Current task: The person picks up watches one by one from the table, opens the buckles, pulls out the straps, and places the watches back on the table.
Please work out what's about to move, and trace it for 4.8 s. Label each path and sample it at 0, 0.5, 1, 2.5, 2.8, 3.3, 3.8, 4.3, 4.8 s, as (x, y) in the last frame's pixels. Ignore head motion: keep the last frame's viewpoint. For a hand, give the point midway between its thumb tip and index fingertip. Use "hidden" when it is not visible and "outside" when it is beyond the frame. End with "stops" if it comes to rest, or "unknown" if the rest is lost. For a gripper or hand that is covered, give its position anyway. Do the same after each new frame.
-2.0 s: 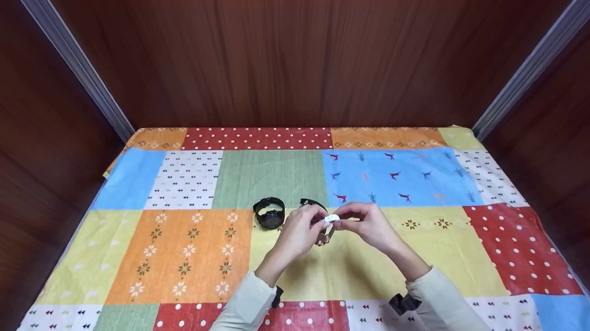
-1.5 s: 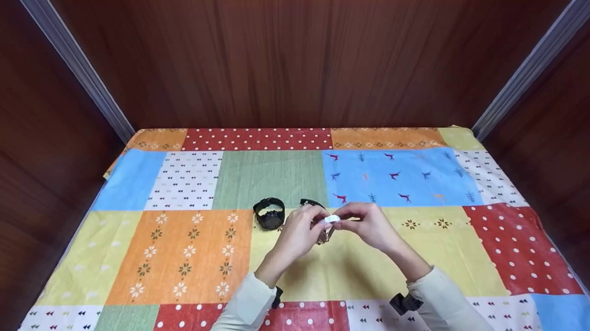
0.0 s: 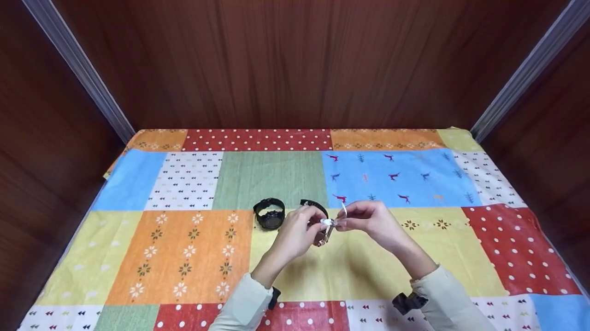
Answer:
right hand: (343, 217) (341, 217) (340, 216) (342, 220) (342, 220) (342, 219) (342, 218) (338, 228) (338, 228)

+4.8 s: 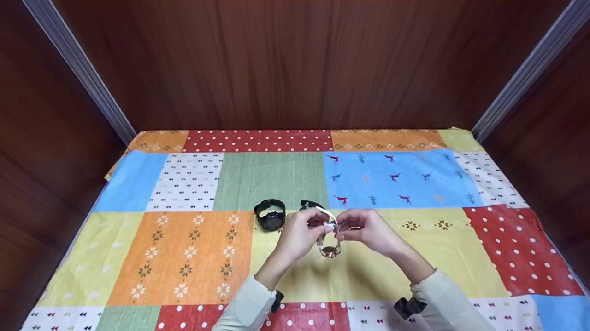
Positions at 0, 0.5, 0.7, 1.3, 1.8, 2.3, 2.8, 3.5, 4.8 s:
white-strap wristwatch: (329, 239) (330, 237) (330, 236) (330, 230) (333, 228) (342, 224) (355, 223) (360, 230) (360, 230)
left hand: (335, 222) (334, 226) (334, 224) (325, 211) (322, 211) (333, 208) (347, 209) (350, 213) (350, 226)
right hand: (339, 229) (341, 226) (341, 226) (347, 222) (350, 218) (357, 214) (371, 215) (375, 221) (378, 220)

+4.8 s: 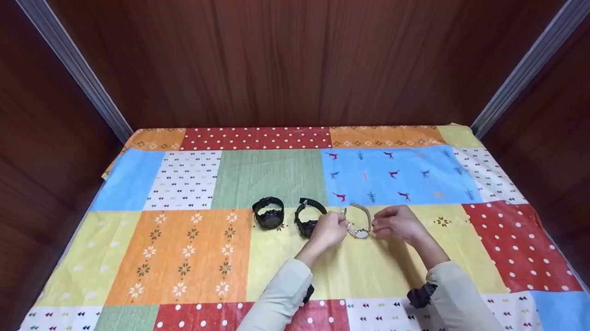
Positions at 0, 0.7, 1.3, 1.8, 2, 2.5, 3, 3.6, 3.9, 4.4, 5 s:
left hand: (349, 223) (317, 205) (280, 204) (261, 213) (260, 216) (259, 215) (260, 211) (261, 211) stops
right hand: (378, 218) (358, 207) (339, 209) (325, 207) (318, 207) (301, 214) (297, 213) (291, 215) stops

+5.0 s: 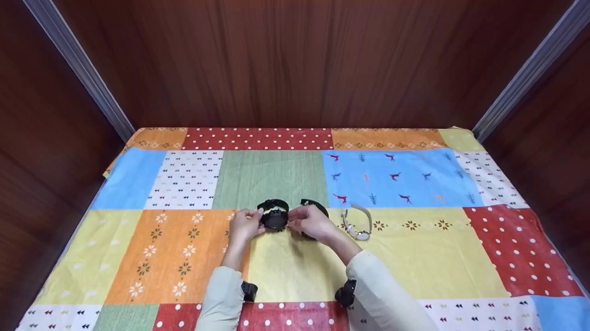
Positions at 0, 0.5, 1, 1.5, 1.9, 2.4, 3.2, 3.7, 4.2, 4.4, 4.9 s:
black wristwatch: (274, 216) (274, 213) (286, 209) (309, 212) (319, 216) (324, 220) (326, 214) (327, 215) stops
left hand: (266, 210) (266, 209) (277, 205) (299, 208) (309, 211) (314, 213) (316, 208) (318, 210) (321, 211) (325, 210) (330, 209)
right hand: (292, 218) (294, 215) (311, 203) (330, 204) (338, 209) (344, 212) (345, 207) (344, 209) (341, 208) (341, 210) (338, 212)

